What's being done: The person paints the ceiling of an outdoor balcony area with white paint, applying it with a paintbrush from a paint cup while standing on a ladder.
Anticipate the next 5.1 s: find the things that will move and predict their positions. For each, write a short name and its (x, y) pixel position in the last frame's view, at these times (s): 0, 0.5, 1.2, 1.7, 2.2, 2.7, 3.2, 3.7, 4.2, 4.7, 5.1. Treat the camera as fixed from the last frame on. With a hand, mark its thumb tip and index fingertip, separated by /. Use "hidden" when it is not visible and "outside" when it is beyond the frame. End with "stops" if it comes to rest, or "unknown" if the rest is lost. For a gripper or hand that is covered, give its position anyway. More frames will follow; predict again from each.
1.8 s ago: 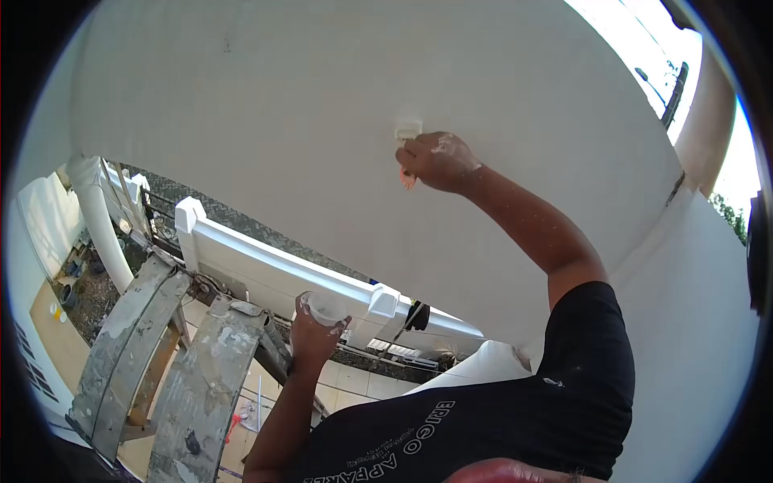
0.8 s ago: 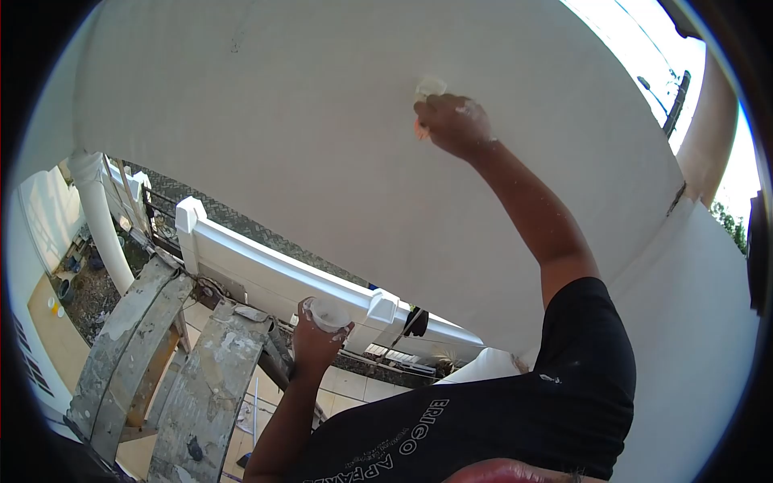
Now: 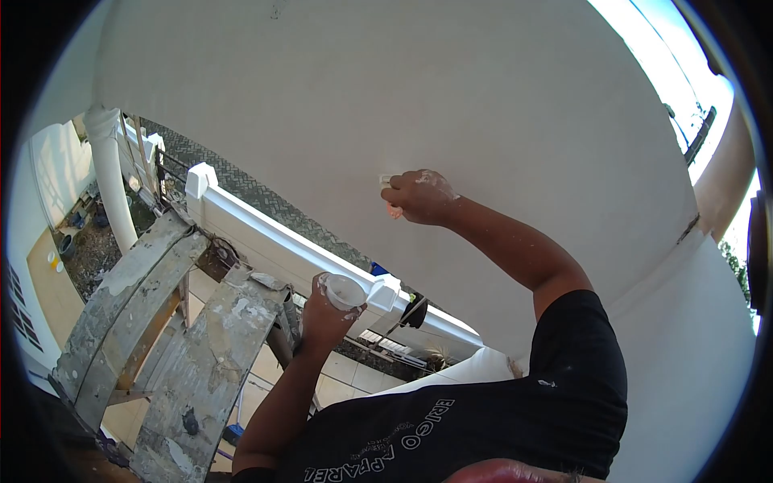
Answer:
orange-handled paintbrush: (390, 193) (401, 166) (386, 231) (437, 167) (426, 144) (396, 298) (432, 313) (407, 310) (393, 305) (396, 309) (399, 296)
plastic cup of white paint: (343, 292) (343, 293) (343, 293) (344, 293) (345, 292) (348, 290) (358, 317) (348, 306) (349, 307) (348, 299) (351, 271)
left hand: (362, 307)/(330, 276) (362, 307)/(331, 277) (363, 308)/(332, 278) (363, 306)/(333, 278) (364, 306)/(332, 277) (368, 308)/(334, 271) (368, 330)/(358, 292) (365, 320)/(349, 284) (364, 322)/(350, 287) (364, 314)/(345, 281) (370, 291)/(342, 256)
right hand: (398, 195)/(396, 192) (401, 185)/(402, 183) (388, 247)/(389, 243) (436, 179)/(432, 171) (418, 147)/(423, 140) (401, 311)/(397, 303) (426, 316)/(434, 307) (398, 312)/(403, 303) (382, 309)/(386, 302) (405, 303)/(401, 303) (409, 288)/(406, 297)

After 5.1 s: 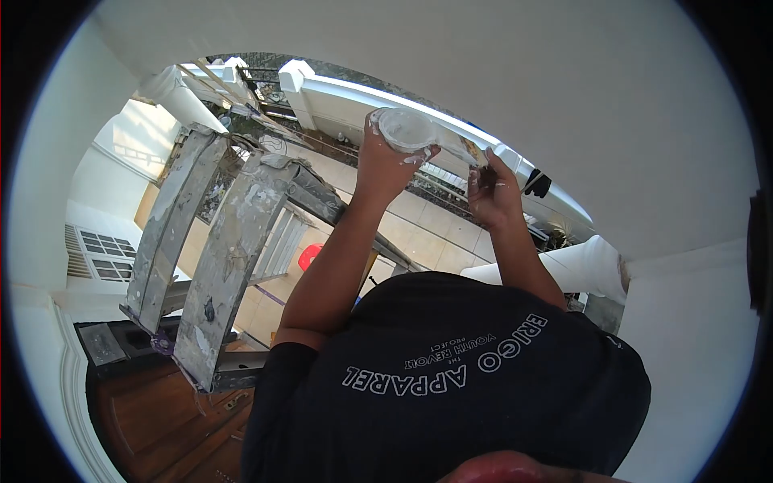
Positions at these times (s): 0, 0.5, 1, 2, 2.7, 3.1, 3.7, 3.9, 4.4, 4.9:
orange-handled paintbrush: (476, 158) (515, 85) outside (436, 56) (468, 121) (522, 27) outside hidden (432, 17) (455, 125)
right hand: (488, 149)/(486, 159) (533, 85)/(529, 93) outside (442, 71)/(442, 70) (474, 132)/(467, 126) (526, 46)/(518, 34) outside unknown

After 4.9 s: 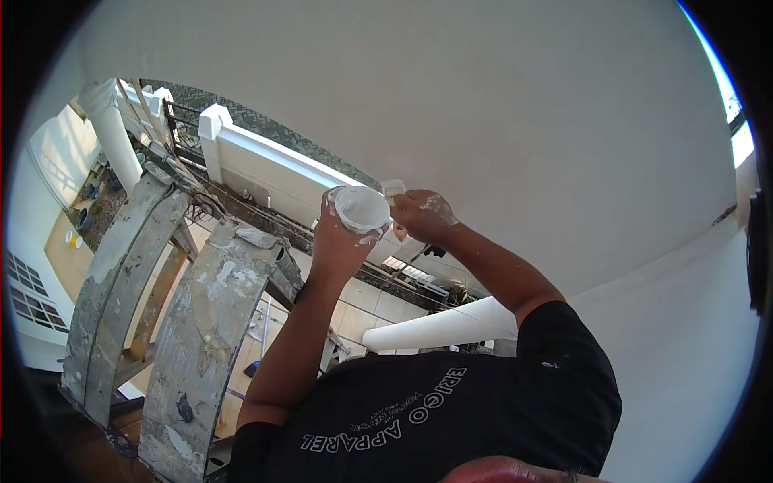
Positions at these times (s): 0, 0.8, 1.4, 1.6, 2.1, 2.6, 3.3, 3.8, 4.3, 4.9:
orange-handled paintbrush: (396, 203) (463, 291) (487, 223) (524, 103) (487, 118) (462, 305) (506, 324) (512, 323) (523, 292) (465, 263)
plastic cup of white paint: (360, 209) (347, 216) (395, 179) (386, 172) (385, 168) (377, 182) (351, 162) (373, 170) (405, 247) (401, 261)
left hand: (382, 227)/(349, 194) (366, 238)/(351, 204) (417, 206)/(399, 165) (410, 196)/(388, 157) (410, 192)/(388, 150) (394, 204)/(380, 162) (379, 166)/(348, 138) (402, 190)/(378, 152) (413, 263)/(408, 223) (417, 275)/(415, 236)
right hand: (402, 219)/(398, 214) (458, 291)/(462, 287) (485, 229)/(484, 227) (522, 110)/(527, 103) (472, 139)/(477, 140) (460, 308)/(459, 306) (505, 324)/(502, 320) (510, 327)/(509, 321) (517, 295)/(526, 287) (453, 277)/(461, 259)

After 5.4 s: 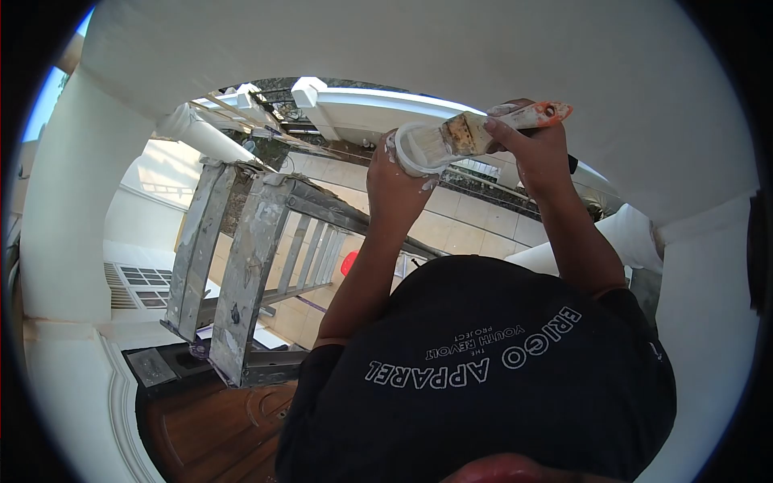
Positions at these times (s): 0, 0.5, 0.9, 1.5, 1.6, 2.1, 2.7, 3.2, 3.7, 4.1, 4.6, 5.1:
orange-handled paintbrush: (486, 130) (488, 142) (469, 79) hidden hidden hidden hidden outside outside hidden hidden hidden
plastic cup of white paint: (422, 149) (418, 141) (397, 78) (395, 58) (400, 58) (409, 60) (417, 64) (422, 69) (423, 70) (418, 66) (419, 67) (423, 71)
left hand: (442, 169)/(405, 129) (430, 162)/(400, 125) (431, 88)/(386, 72) (420, 69)/(378, 56) (426, 71)/(386, 56) (434, 78)/(390, 57) (442, 83)/(397, 57) (446, 89)/(404, 60) (448, 92)/(406, 62) (442, 88)/(401, 61) (444, 88)/(402, 61) (450, 93)/(409, 62)
right hand: (482, 123)/(490, 115) (506, 132)/(501, 136) (491, 66)/(488, 78) unknown

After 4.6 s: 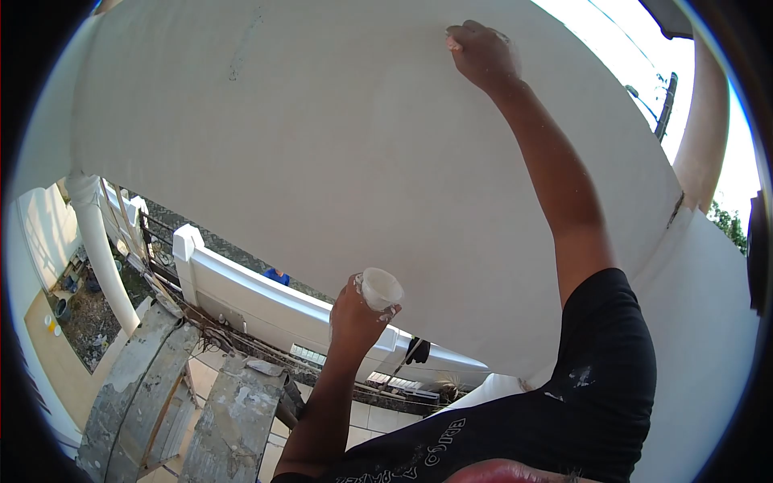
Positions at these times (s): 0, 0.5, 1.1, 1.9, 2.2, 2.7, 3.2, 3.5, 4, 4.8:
orange-handled paintbrush: (454, 42) (433, 86) (442, 73) (474, 178) (445, 269) (418, 252) (442, 188) (384, 172) (382, 174) (366, 209)
plastic cup of white paint: (380, 289) (384, 293) (391, 297) (383, 288) (387, 284) (384, 284) (376, 283) (375, 282) (391, 293) (437, 341)
left hand: (398, 309)/(367, 280) (402, 314)/(373, 282) (406, 319)/(379, 286) (401, 302)/(372, 272) (404, 298)/(370, 263) (399, 299)/(369, 263) (387, 303)/(358, 266) (381, 304)/(355, 266) (408, 315)/(380, 281) (440, 387)/(440, 327)
right hand: (447, 48)/(448, 44) (426, 92)/(427, 85) (437, 79)/(441, 71) (468, 183)/(471, 173) (438, 282)/(441, 262) (413, 268)/(410, 253) (460, 181)/(458, 177) (383, 191)/(385, 183) (384, 193)/(379, 189) (367, 230)/(356, 213)

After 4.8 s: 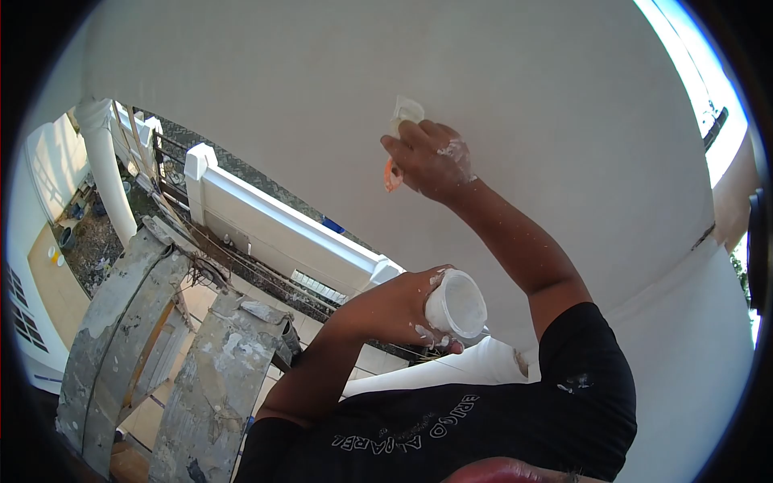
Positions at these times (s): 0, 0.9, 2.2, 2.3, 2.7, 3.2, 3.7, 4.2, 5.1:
orange-handled paintbrush: (401, 139) (524, 274) (450, 254) (454, 236) (447, 53) (406, 72) (397, 45) (382, 86) (422, 47)
plastic cup of white paint: (457, 304) (430, 263) (396, 259) (387, 268) (390, 270) (395, 275) (394, 274) (398, 276) (391, 318)
left hand: (451, 357)/(463, 288) (440, 290)/(430, 236) (413, 278)/(391, 239) (404, 285)/(381, 250) (406, 286)/(380, 252) (408, 292)/(385, 257) (406, 292)/(385, 257) (407, 292)/(388, 257) (402, 336)/(382, 305)
right hand: (398, 163)/(389, 142) (527, 277)/(533, 271) (470, 252)/(463, 254) (471, 230)/(467, 234) (445, 60)/(449, 52) (417, 70)/(411, 63) (414, 48)/(413, 46) (394, 87)/(385, 76) (428, 46)/(426, 40)

